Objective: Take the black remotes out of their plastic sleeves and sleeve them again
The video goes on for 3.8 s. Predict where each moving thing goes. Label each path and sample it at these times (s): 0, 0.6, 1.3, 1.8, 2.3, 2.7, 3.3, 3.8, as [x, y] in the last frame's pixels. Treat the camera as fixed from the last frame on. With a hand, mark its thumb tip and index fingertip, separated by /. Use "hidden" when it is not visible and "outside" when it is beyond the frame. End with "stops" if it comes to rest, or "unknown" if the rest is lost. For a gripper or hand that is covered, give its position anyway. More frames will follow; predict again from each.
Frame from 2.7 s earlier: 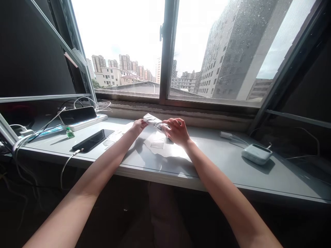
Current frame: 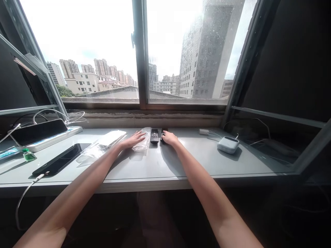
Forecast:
black remote: [114, 138] [114, 138] [116, 139] [119, 140] [122, 132] [136, 133] stops
clear plastic sleeve: [143, 138] [142, 140] [138, 143] stops
clear plastic sleeve: [112, 139] [112, 139] [116, 139] [119, 139] [122, 132] [135, 133] stops
left hand: [147, 138]/[147, 135] [147, 141]/[149, 138] [115, 136]/[115, 135] [124, 137]/[118, 136] [121, 126]/[122, 126] [129, 128]/[130, 128] [128, 128]/[129, 128] unknown
right hand: [164, 136]/[163, 131] [160, 136]/[161, 131] [162, 134]/[163, 132] [162, 132]/[162, 132] [151, 130]/[147, 128] [146, 132]/[147, 133] [145, 133]/[144, 134] [144, 135]/[143, 136]

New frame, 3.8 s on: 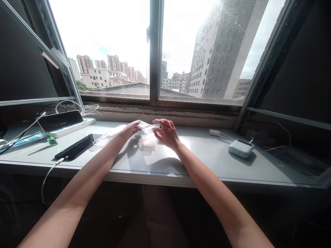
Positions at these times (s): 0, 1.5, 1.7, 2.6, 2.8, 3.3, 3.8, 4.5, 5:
black remote: [147, 127] [144, 126] [145, 125] [180, 116] [183, 121] [181, 132] [177, 132] stops
clear plastic sleeve: [146, 127] [143, 125] [143, 124] [133, 133] [139, 135] [140, 135] [151, 128] [150, 133] [152, 132]
right hand: [154, 130]/[152, 131] [156, 131]/[151, 130] [156, 129]/[153, 129] [188, 115]/[188, 113] [186, 115]/[184, 116] [182, 129]/[186, 125] [178, 132]/[180, 132] stops

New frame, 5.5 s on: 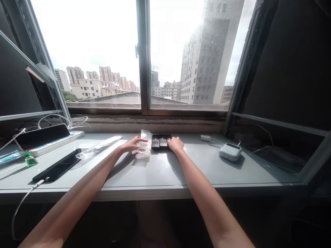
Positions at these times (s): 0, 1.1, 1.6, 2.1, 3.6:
black remote: [102, 146] [109, 145] [112, 147] hidden [137, 133]
clear plastic sleeve: [100, 147] [107, 146] [112, 147] hidden [136, 133]
left hand: [147, 149]/[147, 142] [114, 142]/[111, 139] [118, 143]/[113, 144] unknown
right hand: [171, 141]/[172, 141] [171, 137]/[173, 137] [170, 138]/[170, 138] [169, 135]/[167, 135] [152, 137]/[150, 139]

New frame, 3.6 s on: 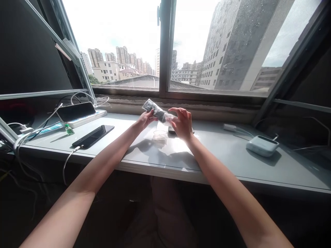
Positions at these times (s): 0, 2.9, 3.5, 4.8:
black remote: [157, 112] [210, 111] [207, 128] hidden
clear plastic sleeve: [156, 112] [154, 120] [164, 121] [162, 126]
left hand: [153, 110]/[156, 112] [149, 117]/[149, 113] [162, 118]/[165, 110] [159, 115]/[155, 115]
right hand: [170, 119]/[168, 122] [207, 110]/[205, 107] [212, 129]/[206, 126] unknown

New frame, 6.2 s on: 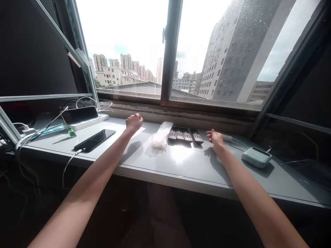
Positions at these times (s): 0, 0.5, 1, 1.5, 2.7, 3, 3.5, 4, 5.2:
small green bottle: [72, 133] [70, 129] [98, 112] [163, 119] [142, 130] [142, 130] [142, 130] [140, 129] [147, 110]
left hand: [141, 118]/[140, 119] [76, 130]/[68, 133] [110, 111]/[111, 111] [165, 120]/[167, 115] [145, 130]/[144, 133] [146, 130]/[144, 133] [146, 130]/[144, 133] [145, 128]/[142, 129] [148, 109]/[146, 111]
right hand: [211, 128]/[207, 132] [212, 128]/[207, 134] [201, 119]/[195, 126] [163, 114]/[163, 123] [146, 128]/[145, 128] [145, 127]/[144, 128] [148, 127]/[145, 124] [151, 137]/[148, 134] [152, 119]/[150, 112]

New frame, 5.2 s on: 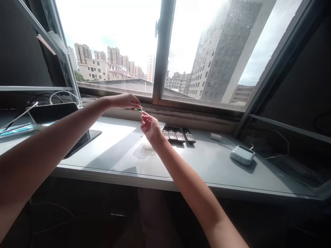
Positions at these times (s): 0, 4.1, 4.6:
small green bottle: [138, 110] [128, 130] [127, 130]
left hand: [139, 108]/[137, 111] [132, 130]/[129, 129] [132, 130]/[129, 129]

